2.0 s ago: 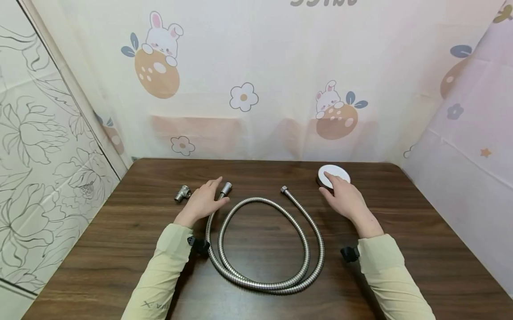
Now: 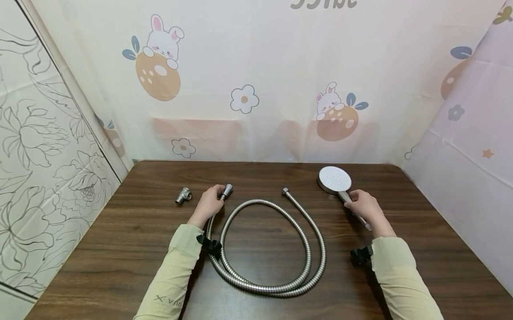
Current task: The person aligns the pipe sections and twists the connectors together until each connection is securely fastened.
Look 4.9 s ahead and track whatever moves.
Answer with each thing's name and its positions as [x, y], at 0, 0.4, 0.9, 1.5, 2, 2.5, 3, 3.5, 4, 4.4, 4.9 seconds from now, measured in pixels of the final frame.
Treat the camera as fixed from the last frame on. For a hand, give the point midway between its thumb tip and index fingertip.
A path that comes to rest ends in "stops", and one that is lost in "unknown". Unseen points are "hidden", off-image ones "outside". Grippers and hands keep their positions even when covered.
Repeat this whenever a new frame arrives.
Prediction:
chrome handheld shower head: [341, 190] [341, 191] [340, 191] [334, 187] [327, 183] [323, 179] [316, 173] [314, 170] [316, 168] [312, 166] [308, 165]
left hand: [230, 194] [232, 192] [235, 192] [237, 191] [240, 191] [241, 191] [247, 189] [249, 190] [249, 189] [252, 188] [254, 189]
right hand: [358, 200] [355, 200] [356, 200] [349, 198] [340, 194] [335, 190] [327, 185] [323, 184] [322, 183] [315, 181] [310, 179]

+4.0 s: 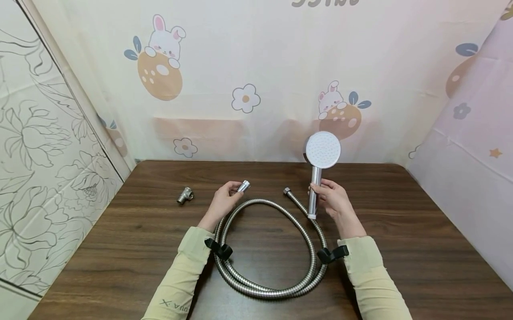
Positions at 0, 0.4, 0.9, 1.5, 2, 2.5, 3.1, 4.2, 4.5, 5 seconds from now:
chrome handheld shower head: [317, 168] [313, 166] [309, 164] [307, 163] [304, 161] [303, 159] [302, 157] [307, 158] [309, 158] [311, 158]
left hand: [250, 188] [253, 188] [255, 189] [259, 190] [260, 190] [262, 190] [266, 189] [268, 191] [270, 193] [272, 194]
right hand: [324, 183] [317, 181] [311, 179] [309, 177] [306, 176] [304, 172] [301, 170] [302, 168] [305, 167] [306, 167]

